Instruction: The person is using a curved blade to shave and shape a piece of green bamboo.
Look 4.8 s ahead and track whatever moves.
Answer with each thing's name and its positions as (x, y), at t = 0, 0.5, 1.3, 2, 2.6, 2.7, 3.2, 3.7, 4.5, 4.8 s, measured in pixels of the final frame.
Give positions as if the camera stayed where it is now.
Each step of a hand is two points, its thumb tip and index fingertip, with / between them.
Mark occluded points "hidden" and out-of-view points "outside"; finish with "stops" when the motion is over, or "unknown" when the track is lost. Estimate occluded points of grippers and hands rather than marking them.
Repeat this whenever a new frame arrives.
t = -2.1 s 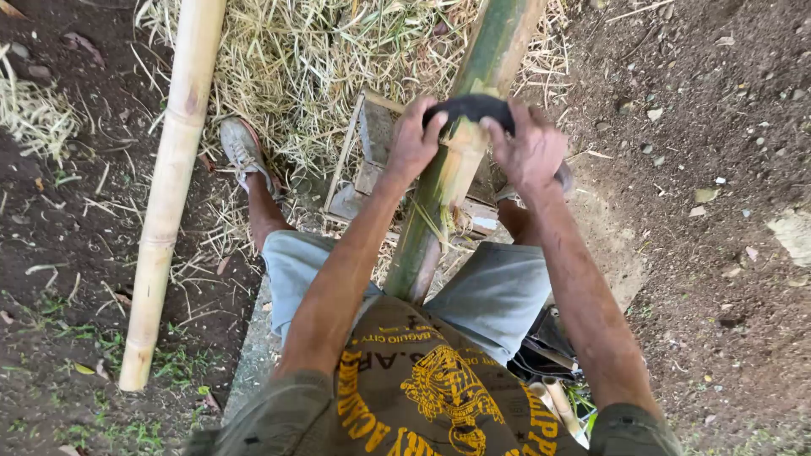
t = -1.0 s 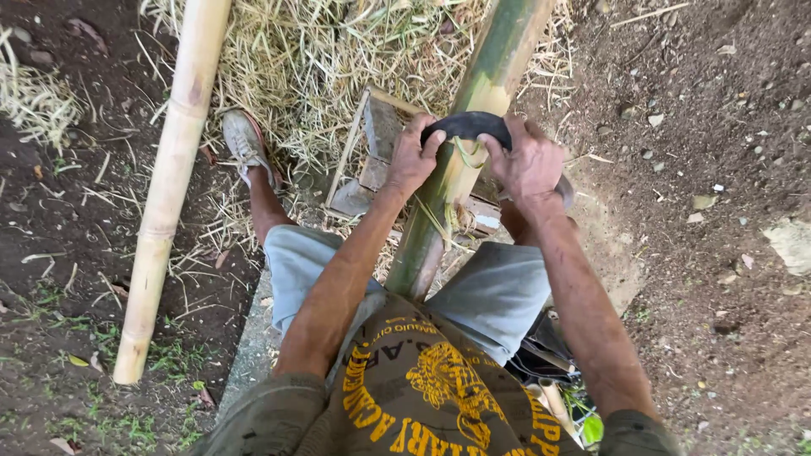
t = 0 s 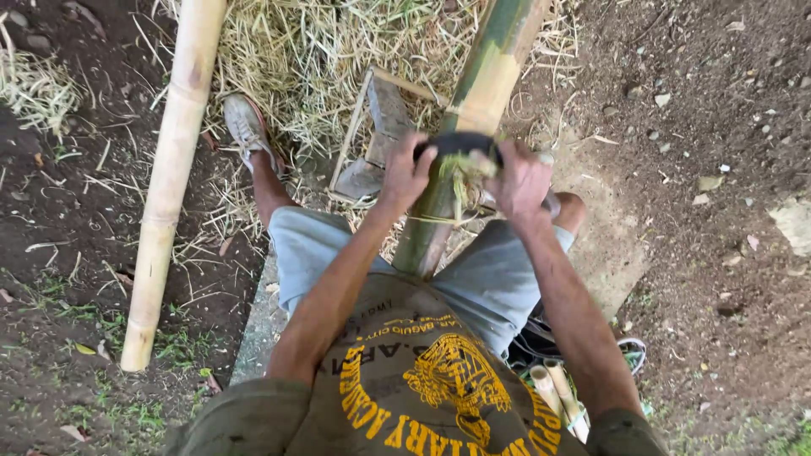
curved sickle blade: (469, 142) (479, 152) (489, 118) (485, 152) (488, 147) (489, 142) (561, 126) (602, 172) (568, 169) (577, 162)
left hand: (433, 146)/(426, 144) (437, 157)/(431, 150) (448, 119)/(447, 108) (443, 148)/(442, 139) (447, 144)/(446, 134) (447, 144)/(447, 131) (475, 173)/(498, 146) (504, 174)/(508, 175) (437, 200)/(440, 196) (444, 218)/(448, 209)
right hand: (470, 154)/(497, 145) (479, 163)/(502, 146) (495, 127)/(515, 116) (486, 157)/(510, 144) (487, 158)/(511, 146) (489, 152)/(513, 140) (557, 145)/(568, 150) (595, 179)/(582, 176) (576, 171)/(560, 168) (578, 168)/(561, 166)

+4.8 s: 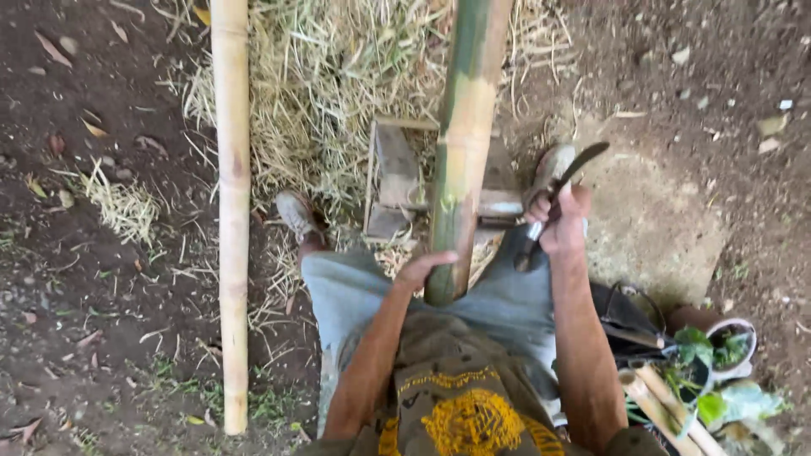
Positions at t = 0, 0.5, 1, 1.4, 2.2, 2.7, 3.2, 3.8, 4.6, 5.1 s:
curved sickle blade: (568, 172) (552, 157) (543, 157) (542, 164) (512, 135) (508, 127) (514, 125) (486, 104) (477, 107) (477, 104)
green bamboo pole: (464, 149) (462, 157) (465, 158) (471, 153) (476, 151) (474, 145) (486, 148) (466, 126) (456, 122) (453, 133)
left hand: (453, 253)/(459, 240) (476, 262)/(436, 247) (484, 254)/(445, 237) (486, 255)/(456, 237) (480, 300)/(461, 266) (480, 283)/(454, 257) (498, 276)/(483, 247) (465, 299)/(433, 269) (452, 293)/(410, 262) (455, 290)/(427, 258)
right hand: (569, 180)/(553, 180) (550, 178)/(543, 186) (545, 179)/(539, 178) (543, 184)/(536, 181) (514, 142)/(505, 152) (513, 134)/(503, 140) (520, 145)/(515, 163) (502, 119)/(499, 136) (487, 126)/(486, 143) (486, 124)/(482, 143)

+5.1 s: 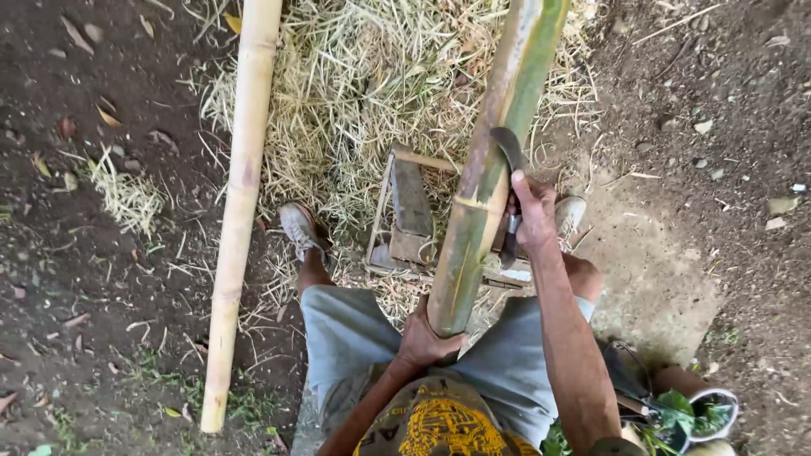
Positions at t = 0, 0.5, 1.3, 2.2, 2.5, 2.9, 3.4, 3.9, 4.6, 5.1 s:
curved sickle blade: (512, 152) (498, 154) (517, 151) (507, 165) (498, 206) (510, 139) (496, 212) (484, 237) (506, 130) (482, 235)
green bamboo pole: (485, 180) (474, 230) stops
left hand: (465, 336)/(439, 296) (455, 301)/(425, 269) (489, 145)/(488, 134) (468, 171)/(462, 164) (460, 203)/(456, 198) (473, 137)/(468, 131) (457, 213)/(453, 204) (445, 238)/(439, 230) (464, 134)/(460, 131) (441, 239)/(434, 232)
right hand: (519, 174)/(511, 191) (515, 177)/(524, 186) (514, 161)/(541, 172) (503, 184)/(529, 181) (499, 216)/(523, 205) (509, 151)/(535, 151) (498, 222)/(518, 215) (482, 245)/(507, 235) (514, 143)/(533, 140) (490, 246)/(507, 238)

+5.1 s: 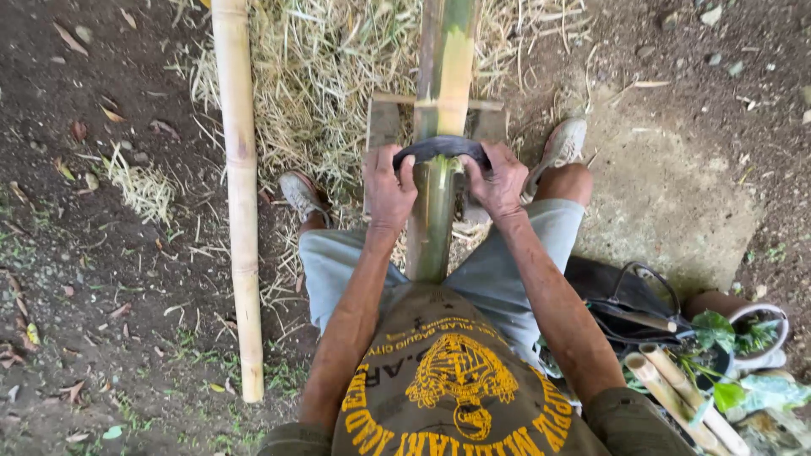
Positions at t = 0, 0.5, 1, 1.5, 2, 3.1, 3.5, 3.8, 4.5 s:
curved sickle blade: (451, 147) (455, 105) (452, 119) (455, 126) (460, 112) (459, 102) (458, 127) (461, 56) (458, 93)
left hand: (409, 158)/(401, 151) (422, 115)/(410, 104) (416, 137)/(405, 134) (421, 149)/(407, 149) (421, 127)/(409, 125) (420, 105)/(416, 108) (420, 134)/(413, 127) (419, 65)/(413, 55) (416, 96)/(410, 90)
right hand: (462, 159)/(479, 147) (466, 115)/(488, 106) (459, 134)/(479, 120) (465, 135)/(476, 114) (470, 124)/(482, 104) (475, 109)/(492, 113) (472, 142)/(489, 133) (485, 71)/(503, 71) (480, 102)/(494, 99)

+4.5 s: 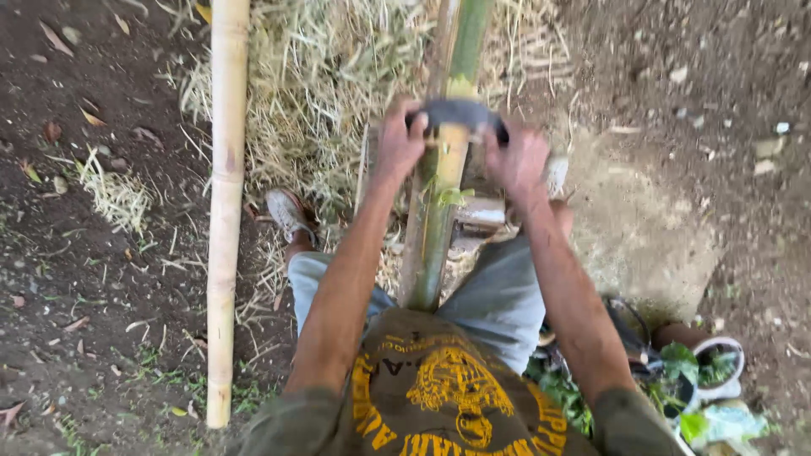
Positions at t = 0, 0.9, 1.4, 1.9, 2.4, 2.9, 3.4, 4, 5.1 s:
curved sickle blade: (463, 113) (455, 125) (457, 93) (460, 86) (447, 110) (450, 98) (455, 83) (463, 80) (463, 100)
green bamboo pole: (444, 155) (444, 155) (455, 150) (459, 145) (448, 158) (453, 162) stops
left hand: (423, 112)/(418, 106) (414, 134)/(411, 128) (462, 272)/(416, 229) (465, 270)/(422, 247) (451, 297)/(437, 263) (460, 290)/(427, 268) (466, 283)/(429, 258) (473, 283)/(447, 254) (466, 292)/(456, 252)
right hand: (483, 123)/(495, 121) (467, 141)/(483, 138) (479, 120)/(490, 132) (482, 114)/(487, 129) (465, 134)/(479, 150) (472, 130)/(482, 148) (480, 109)/(490, 127) (490, 104)/(490, 106) (483, 117)/(496, 125)

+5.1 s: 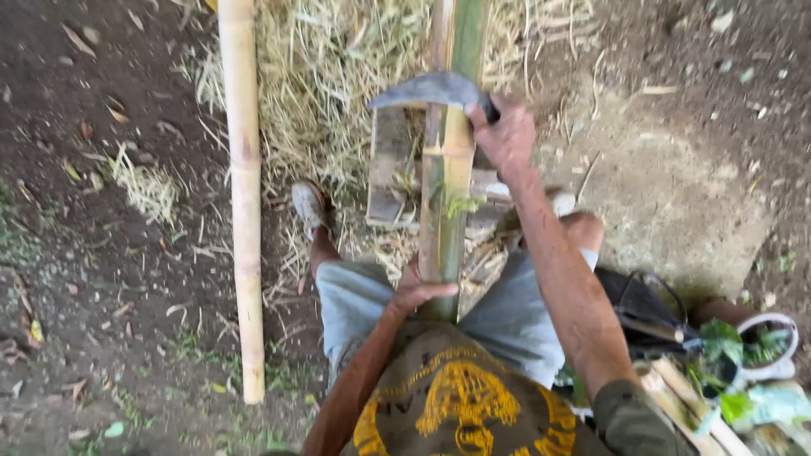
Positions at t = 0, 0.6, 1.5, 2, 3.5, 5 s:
curved sickle blade: (446, 89) (459, 59) (446, 159) (444, 61) (439, 110) (462, 117)
green bamboo pole: (449, 155) (440, 167) (440, 167) (440, 167) (448, 158) (451, 178)
left hand: (455, 289)/(447, 247) (422, 64)/(419, 49) (412, 166)/(408, 158) (411, 76)/(405, 61) (452, 290)/(437, 247) (422, 210)/(404, 192)
right hand: (468, 106)/(483, 113) (474, 74)/(493, 62) (462, 172)/(474, 157) (459, 68)/(478, 62) (461, 123)/(475, 101) (486, 138)/(505, 120)

